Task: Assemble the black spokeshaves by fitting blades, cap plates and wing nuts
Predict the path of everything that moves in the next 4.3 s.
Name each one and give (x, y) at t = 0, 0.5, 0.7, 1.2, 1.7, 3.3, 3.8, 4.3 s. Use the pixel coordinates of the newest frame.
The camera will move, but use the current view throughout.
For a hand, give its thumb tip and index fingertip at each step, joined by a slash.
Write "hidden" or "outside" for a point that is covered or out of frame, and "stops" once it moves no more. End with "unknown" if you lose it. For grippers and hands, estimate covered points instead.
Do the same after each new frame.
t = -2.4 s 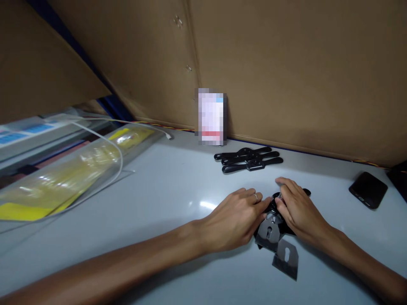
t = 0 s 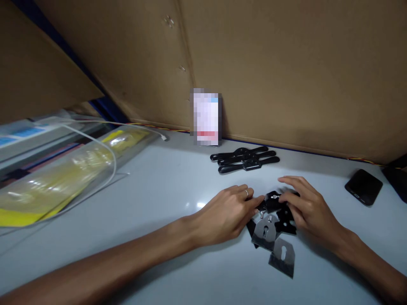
black spokeshave body: (273, 202) (272, 203) (272, 203) (272, 204) (274, 203) (268, 193) stops
black cap plate: (273, 200) (273, 200) (272, 199) (272, 201) (282, 182) (290, 216) stops
silver wing nut: (275, 197) (274, 196) (278, 200) (290, 208) (304, 218) stops
left hand: (255, 207)/(263, 202) (254, 208)/(263, 202) (254, 208)/(263, 202) (254, 209)/(263, 203) (254, 208)/(261, 204) (250, 197)/(257, 191) stops
right hand: (292, 199)/(278, 204) (291, 199)/(273, 198) (288, 206)/(269, 208) (277, 200)/(269, 197) (281, 186)/(286, 185) unknown

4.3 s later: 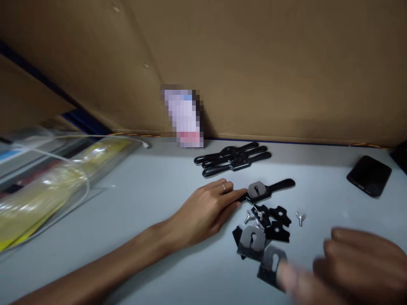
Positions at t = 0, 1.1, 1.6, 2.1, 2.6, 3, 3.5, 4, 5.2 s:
black spokeshave body: (258, 192) (250, 180) (252, 184) (254, 184) (259, 188) (256, 188) (253, 186) (258, 185) (264, 177)
black spokeshave body: (240, 164) (240, 164) (240, 164) (242, 163) (251, 173) (259, 178) (260, 178) (259, 174) (268, 164)
black spokeshave body: (229, 152) (229, 152) (229, 152) (231, 150) (248, 151) (253, 153) (255, 155) (256, 156) (278, 157)
black spokeshave body: (237, 157) (237, 157) (237, 157) (239, 156) (251, 161) (258, 169) (260, 172) (258, 166) (261, 159)
slotted steel blade: (256, 190) (274, 205) stops
left hand: (237, 201)/(247, 194) (230, 188)/(238, 183) (231, 189)/(242, 181) (228, 175)/(221, 155) (240, 198)/(242, 170) (235, 196)/(249, 178) (232, 191)/(249, 178) (244, 194)/(241, 163) (229, 180)/(234, 164)

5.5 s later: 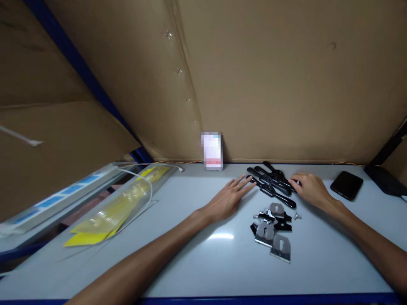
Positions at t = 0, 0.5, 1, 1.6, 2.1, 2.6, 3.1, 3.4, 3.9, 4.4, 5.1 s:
black spokeshave body: (268, 190) (267, 187) (255, 181) (255, 181) (255, 181) (270, 191) (272, 194) (275, 198) (274, 196) stops
black spokeshave body: (266, 176) (274, 179) stops
slotted steel blade: (277, 209) (277, 209) (277, 209) (277, 209) (277, 209) (240, 184) stops
slotted steel blade: (265, 234) (265, 234) (265, 234) (265, 234) (265, 234) (265, 234) (265, 234) (225, 218) hidden hidden hidden
slotted steel blade: (281, 247) (281, 247) (281, 247) (281, 247) (274, 240) (251, 201) (241, 197) stops
black cap plate: (282, 226) (282, 226) (282, 226) (260, 212) (245, 202) (237, 196) (230, 191) stops
black cap plate: (254, 229) (254, 229) (254, 229) (254, 229) (254, 229) (254, 229) (254, 229) (235, 211) hidden hidden hidden
silver wing nut: (297, 216) (297, 215) (297, 215) (267, 214) (260, 204) (254, 195) (248, 187) (247, 188) (255, 215) (256, 227) (252, 220)
left hand: (237, 198)/(255, 184) (238, 200)/(254, 186) (240, 196)/(253, 186) (263, 240)/(270, 202) (272, 248)/(283, 235) (250, 206)/(259, 200) (227, 181)/(233, 182) (240, 195)/(247, 191) (247, 213)/(261, 209) (249, 226)/(263, 229) (250, 220)/(254, 224)
right hand: (291, 181)/(288, 185) (280, 194)/(283, 199) (293, 206)/(296, 203) (276, 215)/(264, 210) (276, 198)/(268, 196) (290, 203)/(279, 197) (290, 206)/(290, 206) (292, 209)/(292, 209) (290, 207)/(289, 209) stops

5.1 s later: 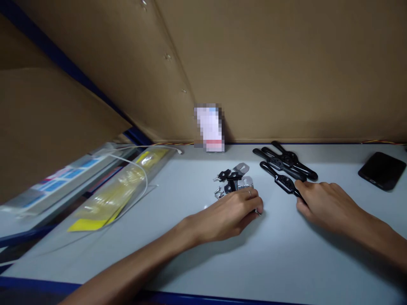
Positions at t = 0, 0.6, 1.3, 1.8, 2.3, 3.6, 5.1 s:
black spokeshave body: (285, 182) (281, 189) (282, 190) (281, 190) (284, 195) (284, 200) (285, 203)
slotted steel blade: (245, 183) (245, 183) (247, 182) (245, 186) (253, 188) (285, 195) (283, 199)
left hand: (256, 211)/(261, 216) (241, 177)/(243, 181) (245, 184)/(247, 174) (244, 190)/(244, 181) (253, 185)/(253, 184) (284, 192)/(286, 193) (237, 163)/(241, 163)
right hand: (304, 197)/(302, 198) (302, 203)/(301, 206) (301, 202)/(300, 206) (301, 202)/(300, 206) (307, 201)/(300, 202) (311, 200)/(305, 202) (305, 183)/(307, 192)

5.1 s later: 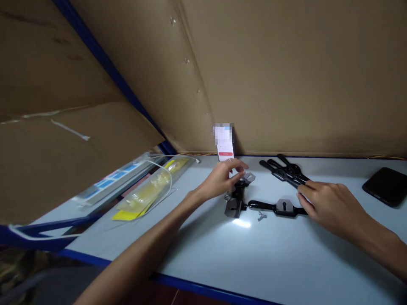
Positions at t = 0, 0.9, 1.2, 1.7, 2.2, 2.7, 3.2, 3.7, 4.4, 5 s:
black cap plate: (242, 182) (247, 173) (275, 213) (283, 201) (280, 204) (280, 204) (280, 204) (280, 204) (283, 208) (284, 207)
silver wing nut: (262, 216) (262, 216) (262, 216) (262, 216) (263, 214) (262, 213) hidden hidden (282, 200) (281, 199)
left hand: (244, 172)/(247, 172) (244, 178)/(247, 182) (268, 219)/(275, 222) (260, 196)/(266, 193) (253, 211)/(264, 213) (258, 210)/(254, 215) (266, 213)/(267, 219) (274, 214)/(270, 216) (261, 204)/(268, 204) (264, 206)/(269, 205)
right hand: (304, 192)/(307, 202) (290, 193)/(293, 205) (271, 207)/(281, 224) (291, 198)/(292, 206) (293, 194)/(293, 199) (295, 193)/(295, 199) (274, 222)/(274, 227) (280, 215)/(278, 224) (283, 197)/(285, 205) (283, 196)/(284, 205)

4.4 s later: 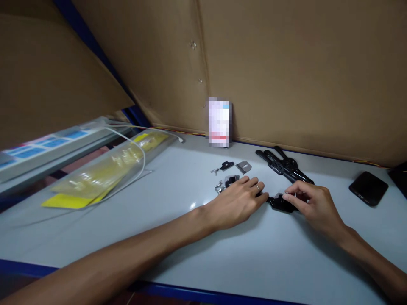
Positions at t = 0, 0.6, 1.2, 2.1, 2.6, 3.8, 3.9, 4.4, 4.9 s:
black spokeshave body: (282, 205) (282, 204) (287, 213) stops
black cap plate: (281, 203) (282, 202) (287, 212) (287, 210) (282, 211) (287, 212) stops
silver wing nut: (282, 196) (280, 195) (284, 203) (285, 204) (287, 203) (285, 203) stops
left hand: (258, 198)/(264, 198) (261, 200)/(266, 199) (263, 207)/(266, 208) stops
right hand: (284, 193)/(284, 200) (283, 192)/(283, 201) (283, 202)/(284, 208) (286, 201)/(290, 208) (291, 202)/(294, 211) (284, 201)/(285, 207) (285, 202)/(285, 208) (287, 198)/(294, 212) (284, 199)/(292, 211)

